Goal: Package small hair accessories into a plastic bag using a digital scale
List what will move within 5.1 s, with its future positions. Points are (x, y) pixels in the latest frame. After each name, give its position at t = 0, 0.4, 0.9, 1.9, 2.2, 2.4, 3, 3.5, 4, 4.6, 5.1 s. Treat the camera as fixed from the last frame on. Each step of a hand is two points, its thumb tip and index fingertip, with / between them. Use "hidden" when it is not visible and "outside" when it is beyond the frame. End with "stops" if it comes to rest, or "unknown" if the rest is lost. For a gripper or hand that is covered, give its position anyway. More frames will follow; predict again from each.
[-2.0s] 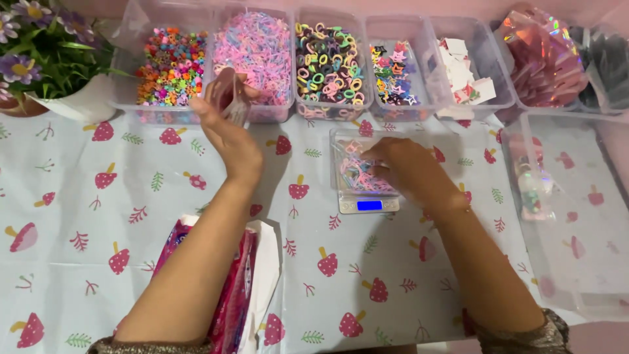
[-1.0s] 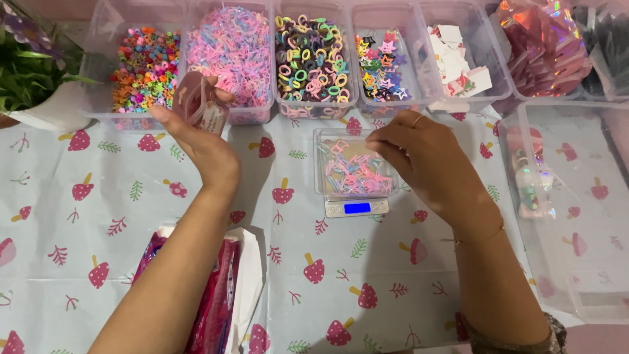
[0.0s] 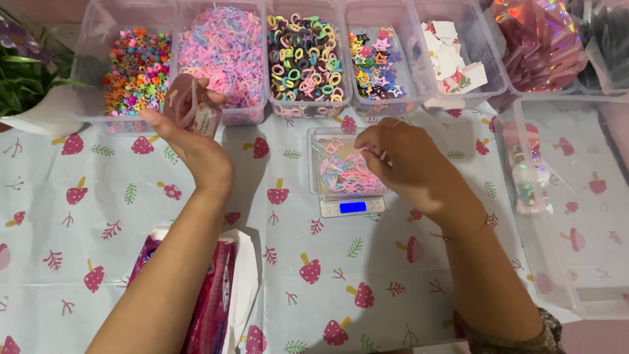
small pink holographic zip bag: (194, 105) (193, 105) (192, 106) (191, 106) (192, 105) (192, 106) (192, 106) (191, 106) (192, 106) (188, 105) (171, 100)
right hand: (370, 155)/(357, 150) (367, 147)/(358, 147) (356, 162)/(353, 166) (359, 182)/(357, 170) (367, 164)/(361, 173) (375, 158)/(368, 169) (353, 161)/(366, 175) (360, 147)/(356, 158) (363, 148)/(358, 154) (249, 61)/(250, 63) (220, 38)/(211, 35)

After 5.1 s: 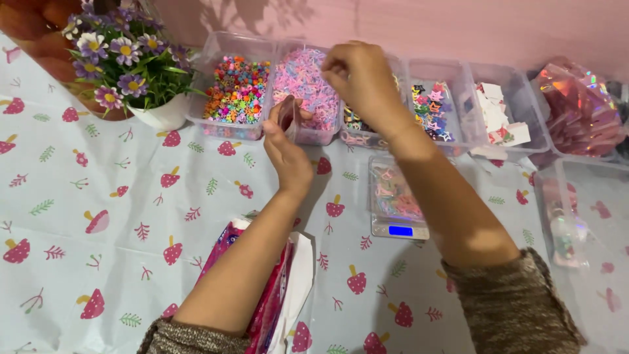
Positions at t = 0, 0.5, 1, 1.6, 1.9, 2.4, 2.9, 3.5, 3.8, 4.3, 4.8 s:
small pink holographic zip bag: (288, 116) (293, 119) (326, 119) (404, 141) (415, 145) (427, 164) (424, 164) (409, 140) (405, 139) (423, 158) (426, 167)
bunch of pastel hair elastics: (399, 201) (390, 201) (398, 204) (406, 204) (415, 204) (415, 204) (415, 204) (409, 203) (398, 203) (428, 210) (428, 210)
left hand: (264, 125)/(301, 105) (269, 126)/(306, 105) (308, 138)/(332, 91) (395, 127)/(417, 127) (404, 128)/(426, 132) (425, 136)/(444, 155) (425, 136)/(447, 153) (403, 117)/(404, 112) (382, 117)/(423, 125) (437, 123)/(429, 135) (425, 143)/(445, 154)
right hand: (326, 75)/(321, 72) (382, 191)/(372, 176) (400, 204)/(398, 183) (414, 189)/(406, 182) (438, 177)/(433, 166) (444, 155)/(439, 151) (450, 152)/(438, 151) (431, 205)/(427, 194) (411, 213)/(410, 202) (438, 177)/(432, 166) (448, 156)/(442, 153)

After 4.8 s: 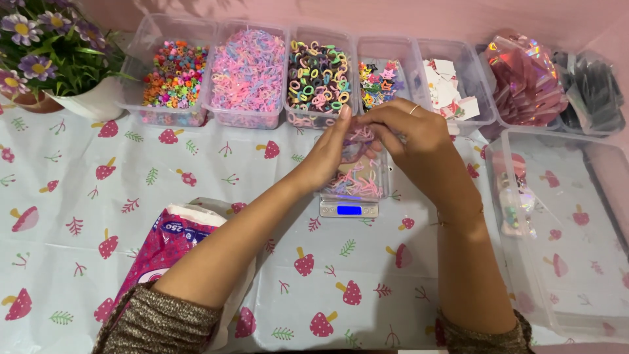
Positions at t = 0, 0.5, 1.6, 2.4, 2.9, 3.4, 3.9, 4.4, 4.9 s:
small pink holographic zip bag: (358, 142) (354, 142) (352, 141) (343, 123) (350, 131) (357, 143) stops
bunch of pastel hair elastics: (354, 183) (354, 183) (354, 183) (341, 183) (350, 186) stops
left hand: (348, 115)/(380, 128) (347, 115)/(378, 125) (349, 101)/(372, 114) (317, 93)/(367, 112) (330, 100)/(372, 116) (348, 115)/(383, 127) (343, 108)/(383, 132) stops
right hand: (367, 126)/(359, 123) (363, 126)/(357, 117) (359, 142)/(352, 130) (350, 188)/(354, 181) (374, 137)/(372, 128) (365, 127)/(356, 123) (371, 122)/(364, 116) (366, 125)/(363, 109) (367, 119)/(364, 121)

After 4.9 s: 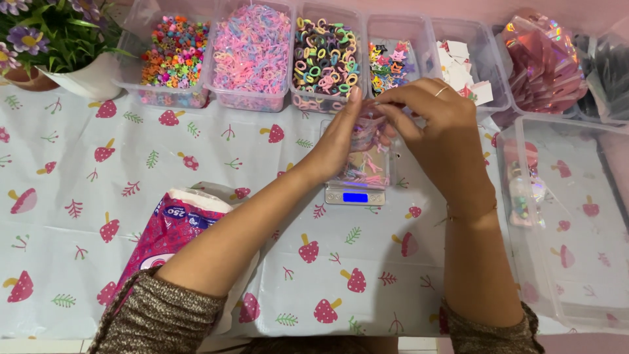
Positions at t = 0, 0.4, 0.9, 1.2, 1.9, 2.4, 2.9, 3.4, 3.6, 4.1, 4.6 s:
small pink holographic zip bag: (367, 126) (364, 125) (360, 115) (334, 91) (328, 85) (324, 84) (329, 89) (365, 121) stops
bunch of pastel hair elastics: (363, 171) (363, 171) (363, 171) (363, 171) (355, 169) (355, 170) (355, 172) (382, 113) (381, 114) (372, 113) (368, 114)
left hand: (355, 90)/(394, 120) (355, 89)/(393, 108) (346, 83)/(381, 97) (305, 67)/(359, 77) (297, 70)/(319, 58) (298, 72)/(323, 60) (303, 72)/(340, 67) (362, 90)/(393, 102) (368, 88)/(392, 103) (351, 89)/(390, 115) (350, 86)/(391, 112)
right hand: (380, 102)/(378, 103) (384, 119)/(367, 111) (378, 117)/(362, 110) (390, 130)/(395, 140) (364, 151)/(358, 152) (358, 160)/(353, 153) (357, 169)/(356, 166) (387, 114)/(382, 105) (384, 109)/(377, 103) (377, 106)/(370, 91) (378, 107)/(377, 100)

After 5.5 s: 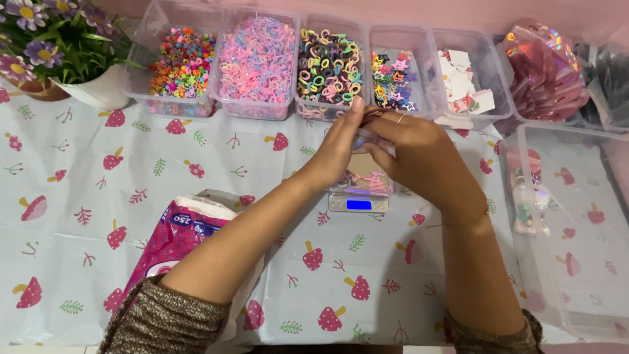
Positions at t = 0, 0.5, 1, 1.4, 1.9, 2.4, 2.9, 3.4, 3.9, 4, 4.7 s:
small pink holographic zip bag: (363, 133) (363, 123) (349, 110) (348, 108) (347, 108) (346, 106) (340, 103) (340, 101) (349, 107) (352, 112) (365, 134)
bunch of pastel hair elastics: (368, 182) (368, 182) (361, 182) (353, 180) (353, 180) (352, 178) (353, 181) (346, 175) (375, 151) (379, 141) (368, 125)
left hand: (366, 101)/(400, 116) (356, 95)/(392, 109) (323, 87)/(358, 88) (327, 90)/(373, 91) (320, 88)/(371, 94) (322, 86)/(368, 88) (311, 79)/(363, 89) (312, 79)/(365, 88) (334, 82)/(371, 89) (333, 81)/(374, 95) (356, 94)/(393, 122)
right hand: (366, 144)/(365, 139) (364, 135)/(367, 133) (380, 167)/(384, 174) (368, 169)/(377, 174) (371, 164)/(377, 169) (363, 157)/(365, 162) (353, 167)/(347, 168) (342, 183)/(351, 171) (374, 149)/(370, 144) (379, 142)/(376, 134) (377, 112)/(370, 113)

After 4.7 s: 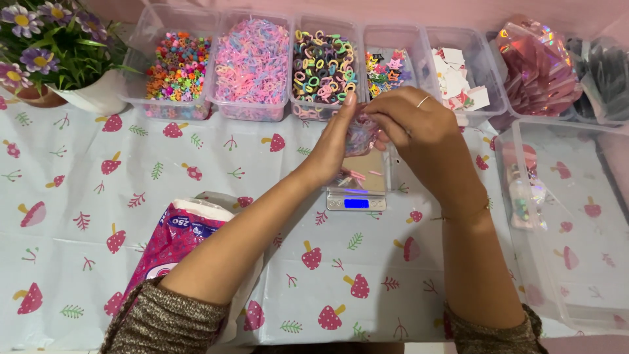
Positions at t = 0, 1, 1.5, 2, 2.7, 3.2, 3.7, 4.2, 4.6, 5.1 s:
small pink holographic zip bag: (361, 133) (361, 130) (357, 122) (351, 112) (350, 111) (364, 131) (362, 129) (359, 138) (348, 113) (338, 105)
bunch of pastel hair elastics: (363, 124) (357, 138) (353, 130) (348, 123) (347, 123) (361, 140) (360, 138) (357, 147) (346, 126) (337, 120)
left hand: (350, 94)/(389, 120) (360, 95)/(378, 108) (339, 85)/(357, 104) (326, 82)/(376, 103) (342, 75)/(363, 82) (360, 94)/(387, 113) (357, 90)/(377, 101) (361, 99)/(387, 115) (323, 87)/(335, 74) (306, 81)/(352, 86)
right hand: (371, 111)/(365, 112) (359, 141)/(357, 128) (383, 148)/(376, 155) (368, 163)/(363, 167) (374, 155)/(368, 155) (376, 115)/(367, 112) (377, 122)/(362, 119) (362, 145)/(357, 132) (389, 135)/(382, 135) (356, 168)/(351, 168)

